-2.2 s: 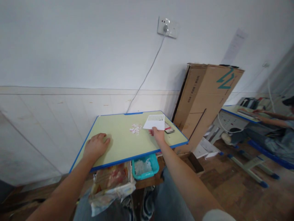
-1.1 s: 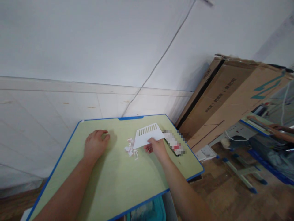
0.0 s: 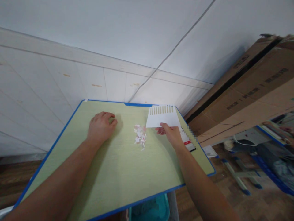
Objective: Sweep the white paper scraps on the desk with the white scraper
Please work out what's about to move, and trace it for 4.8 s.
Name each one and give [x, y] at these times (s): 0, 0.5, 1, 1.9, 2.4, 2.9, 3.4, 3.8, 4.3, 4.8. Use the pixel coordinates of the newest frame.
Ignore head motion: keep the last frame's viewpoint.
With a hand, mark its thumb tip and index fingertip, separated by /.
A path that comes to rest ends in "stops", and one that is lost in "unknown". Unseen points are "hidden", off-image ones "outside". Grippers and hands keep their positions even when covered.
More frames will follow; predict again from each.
white slotted plastic scraper: [163, 117] [167, 118] [166, 123] [177, 144] [178, 161] [174, 169] [171, 186] [171, 186] [166, 191] [177, 159]
left hand: [114, 119]/[114, 118] [114, 120]/[114, 118] [115, 119]/[114, 117] [117, 118]/[115, 116] [117, 119]/[116, 116] [108, 124]/[103, 117] [102, 123]/[96, 117] [102, 123]/[97, 118] stops
right hand: [161, 124]/[160, 125] [164, 124]/[164, 125] [166, 129]/[166, 131] [175, 154]/[175, 157] [173, 170]/[168, 180] [166, 179]/[163, 187] [162, 199]/[156, 211] [162, 199]/[156, 208] [157, 205]/[151, 217] [169, 166]/[167, 175]

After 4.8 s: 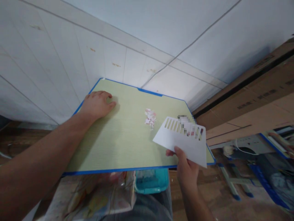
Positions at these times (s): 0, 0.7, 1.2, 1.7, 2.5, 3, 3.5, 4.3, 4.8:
white slotted plastic scraper: [181, 140] [176, 109] [174, 122] [175, 122] [171, 125] [164, 127] [160, 130] [150, 135] [150, 138]
right hand: [174, 144]/[170, 153] [170, 114]/[168, 116] [171, 129]/[167, 135] [170, 128]/[167, 135] [165, 131]/[164, 141] [160, 133]/[158, 141] [156, 138]/[153, 145] [147, 146]/[145, 155] [148, 150]/[146, 160]

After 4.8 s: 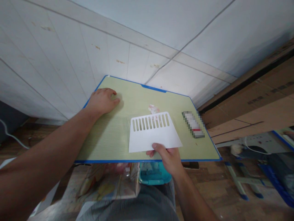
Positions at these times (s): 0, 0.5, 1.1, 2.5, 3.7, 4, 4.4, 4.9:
white slotted plastic scraper: [153, 133] [183, 120] [176, 117] [172, 120] [159, 129] [159, 134] [155, 138] [178, 122]
right hand: [151, 144]/[149, 153] [175, 125]/[175, 128] [170, 122]/[168, 131] [166, 126]/[165, 136] [156, 139]/[154, 147] [157, 144]/[156, 154] [154, 146]/[154, 157] [170, 125]/[169, 132]

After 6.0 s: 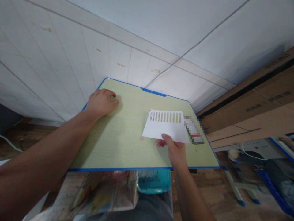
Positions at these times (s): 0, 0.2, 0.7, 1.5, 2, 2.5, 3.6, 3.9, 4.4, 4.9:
white slotted plastic scraper: [166, 126] [167, 127] [160, 135] [164, 140] [159, 144] [159, 143] [156, 137] [184, 129] [179, 123] [181, 123]
left hand: [117, 100]/[115, 97] [117, 100]/[114, 96] [117, 100]/[114, 97] [117, 100]/[114, 97] [117, 101]/[114, 97] [117, 100]/[114, 97] [116, 100]/[114, 97] [116, 104]/[112, 98] [110, 113]/[107, 109] [108, 111]/[106, 109]
right hand: [161, 133]/[159, 141] [162, 135]/[160, 143] [157, 144]/[155, 154] [161, 150]/[161, 162] [159, 154]/[158, 165] [156, 154]/[156, 166] [154, 146]/[154, 154] [175, 133]/[173, 137] [171, 128]/[168, 134] [173, 127]/[170, 133]

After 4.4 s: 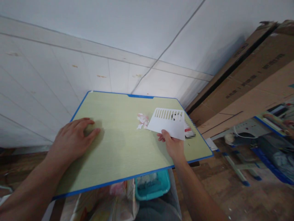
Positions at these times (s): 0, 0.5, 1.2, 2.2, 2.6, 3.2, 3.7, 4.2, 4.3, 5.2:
white slotted plastic scraper: [168, 123] [170, 122] [164, 126] [157, 124] [157, 128] [160, 136] [159, 135] [154, 138] [155, 139] [158, 150]
left hand: [97, 127]/[95, 123] [95, 126]/[94, 123] [111, 114]/[107, 108] [108, 112]/[105, 110] stops
right hand: [161, 129]/[160, 135] [163, 128]/[161, 134] [158, 134]/[158, 140] [154, 132]/[154, 136] [154, 137]/[154, 143] [156, 145]/[155, 153] [154, 143]/[153, 154] [150, 150]/[150, 159] [151, 151]/[151, 162] [152, 162]/[153, 177]

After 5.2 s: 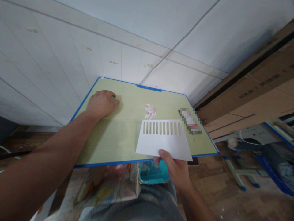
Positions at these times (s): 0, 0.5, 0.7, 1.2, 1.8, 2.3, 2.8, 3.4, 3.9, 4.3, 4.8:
white slotted plastic scraper: [164, 139] [166, 135] [169, 128] [170, 129] [179, 118] [178, 110] [169, 103] [159, 109] [165, 112] [160, 116] [165, 115]
pile of white paper scraps: [150, 112] [150, 112] [150, 112] [150, 112] [150, 112] [150, 112] [148, 111] [140, 112] [143, 112] [141, 110] [143, 112]
right hand: [157, 149]/[157, 163] [161, 143]/[161, 156] [164, 136]/[161, 144] [164, 137]/[162, 145] [173, 123]/[171, 128] [170, 116]/[169, 119] [167, 108]/[167, 109] [155, 116]/[155, 121] [158, 119]/[157, 124] [155, 124]/[155, 131] [160, 120]/[158, 128]

